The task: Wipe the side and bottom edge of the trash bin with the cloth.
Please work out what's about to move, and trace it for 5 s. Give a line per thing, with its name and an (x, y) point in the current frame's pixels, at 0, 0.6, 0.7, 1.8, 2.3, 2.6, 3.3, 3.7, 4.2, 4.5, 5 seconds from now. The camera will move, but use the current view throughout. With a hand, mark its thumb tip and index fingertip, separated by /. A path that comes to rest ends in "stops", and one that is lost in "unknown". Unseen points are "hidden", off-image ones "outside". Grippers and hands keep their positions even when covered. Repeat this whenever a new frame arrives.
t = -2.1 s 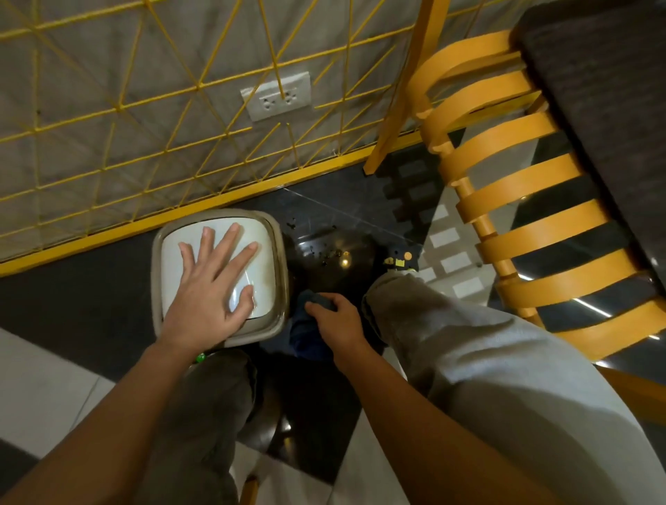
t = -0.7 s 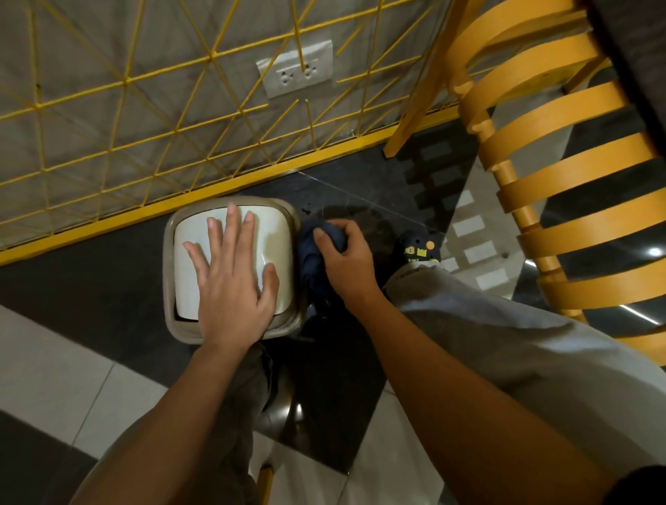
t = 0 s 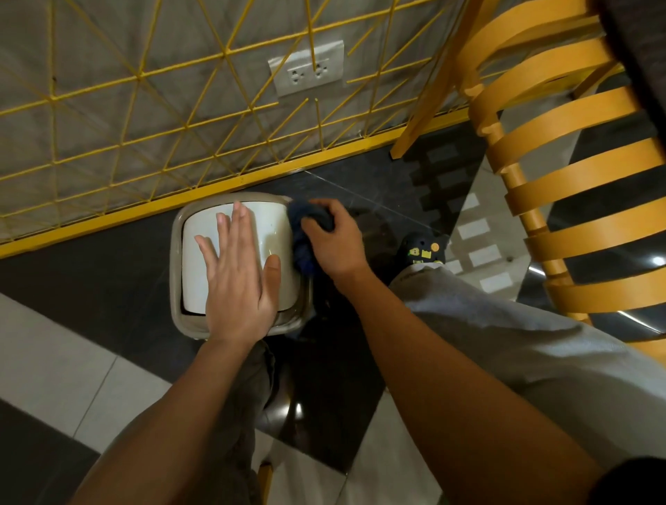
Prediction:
beige trash bin with white lid: (240, 264) (241, 266) (241, 266) (253, 274) stops
blue cloth: (308, 235) (293, 224) (299, 235) (353, 284) (353, 284) (342, 268) (345, 268) (304, 212) (337, 279) (338, 289) (339, 308)
left hand: (279, 248)/(242, 205) (289, 254)/(240, 204) (291, 253)/(244, 205) (309, 290)/(311, 246) (306, 247)/(258, 210) (301, 249)/(269, 217) (298, 249)/(271, 222) (299, 246)/(271, 219) (295, 248)/(269, 224) (297, 245)/(268, 222) (299, 241)/(268, 212)
right hand: (304, 219)/(305, 205) (286, 214)/(277, 196) (292, 226)/(282, 208) (356, 263)/(351, 253) (336, 269)/(337, 261) (327, 254)/(330, 250) (328, 263)/(333, 254) (304, 212)/(303, 204) (335, 271)/(339, 263) (316, 315)/(316, 308) (326, 307)/(334, 301)

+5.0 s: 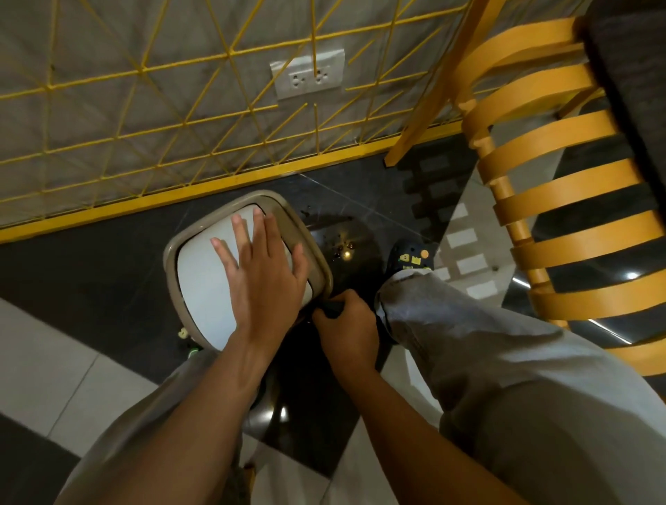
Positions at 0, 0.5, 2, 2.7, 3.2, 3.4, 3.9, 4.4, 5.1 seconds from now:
beige trash bin with white lid: (247, 270) (247, 270) (243, 265) (245, 266) (228, 280) stops
blue cloth: (331, 309) (332, 302) (333, 260) (349, 309) (322, 338) (320, 300) (314, 235) (329, 289) (321, 307)
left hand: (295, 242)/(265, 212) (295, 242)/(265, 213) (291, 239)/(262, 209) (300, 247)/(273, 211) (288, 287)/(280, 246) (285, 257)/(269, 223) (281, 258)/(269, 229) stops
right hand: (317, 308)/(326, 302) (319, 299)/(329, 298) (322, 266)/(331, 262) (346, 282)/(350, 282) (308, 314)/(314, 312) (305, 298)/(308, 291) (305, 232)/(311, 228) (332, 267)/(331, 261) (321, 290)/(314, 281)

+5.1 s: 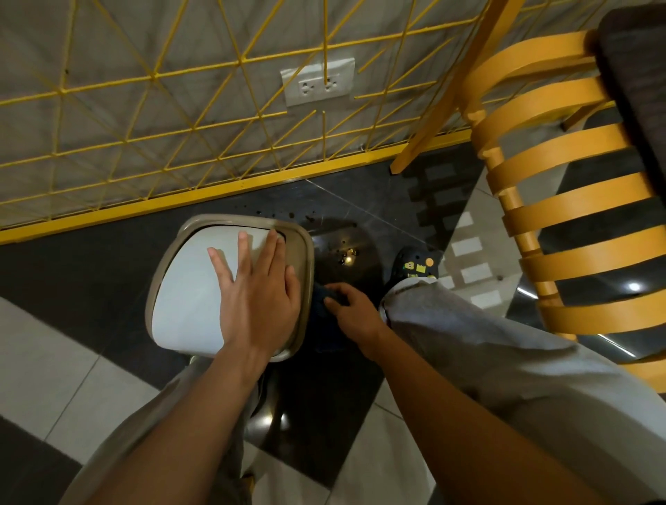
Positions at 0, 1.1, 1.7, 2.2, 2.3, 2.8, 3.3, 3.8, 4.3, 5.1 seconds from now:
beige trash bin with white lid: (231, 286) (227, 285) (229, 281) (229, 280) (229, 280) (230, 280) (231, 283) (224, 290) (230, 285) (282, 259)
blue cloth: (326, 314) (299, 218) (313, 227) (311, 228) (306, 221) (320, 306) (320, 337) (328, 287) (348, 329) (273, 392)
left hand: (287, 266)/(275, 239) (290, 264)/(276, 239) (293, 263)/(283, 236) (293, 261)/(282, 231) (293, 260)/(281, 233) (288, 257)/(277, 234) (285, 257)/(278, 235) (179, 324)/(184, 319) (190, 295)/(198, 298) (253, 173)/(264, 167)
right hand: (327, 297)/(320, 288) (301, 213)/(298, 206) (308, 228)/(313, 221) (308, 230)/(314, 219) (305, 220)/(309, 209) (310, 306)/(309, 290) (306, 336)/(306, 324) (302, 256)/(295, 209) (301, 308)/(290, 250) (233, 365)/(241, 285)

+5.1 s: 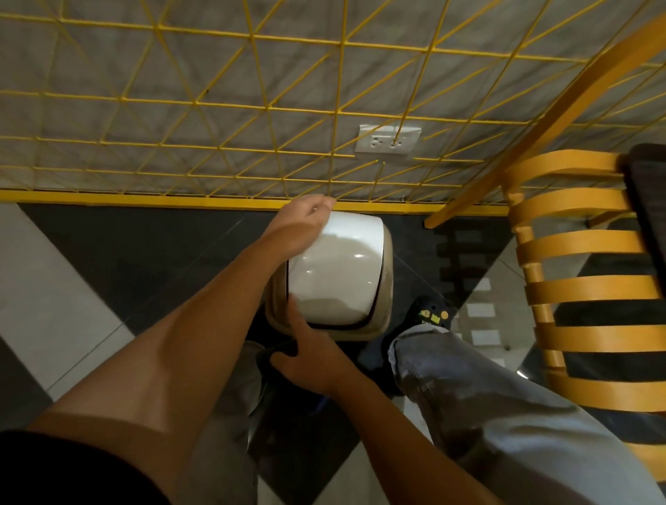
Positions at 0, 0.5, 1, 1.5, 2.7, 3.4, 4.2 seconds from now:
blue cloth: (297, 387) (335, 235) (298, 269) (324, 309) (358, 321) (389, 331) (369, 333)
left hand: (329, 198)/(335, 195) (302, 223)/(312, 211) (302, 222)/(310, 213) (301, 221)/(312, 210) (302, 231)/(307, 218) (277, 268)/(288, 282) (272, 255)/(269, 233)
right hand: (269, 353)/(290, 287) (330, 249)/(334, 218) (305, 311)/(296, 285) (320, 366)/(316, 340) (361, 325)/(358, 311) (387, 310)/(376, 275) (368, 312)/(376, 273)

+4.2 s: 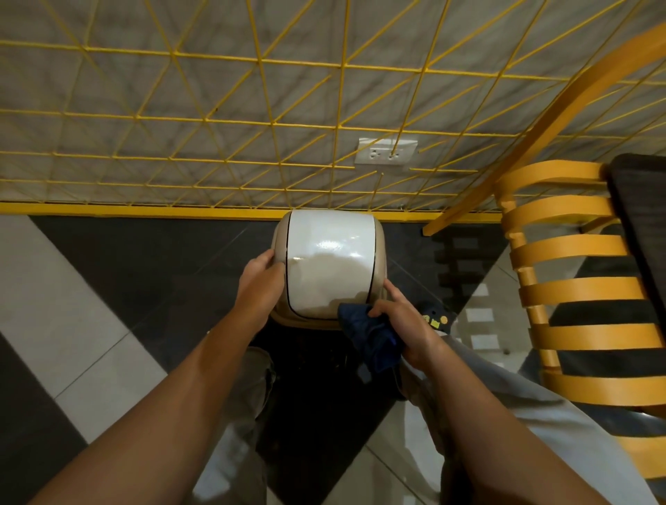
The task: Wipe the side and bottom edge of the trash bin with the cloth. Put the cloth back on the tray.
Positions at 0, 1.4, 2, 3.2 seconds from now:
beige trash bin with white lid: (329, 268) (364, 252) stops
blue cloth: (370, 335) outside outside outside
left hand: (278, 262)/(275, 242) outside/(650, 324) outside outside
right hand: (370, 315)/(376, 279) outside outside outside

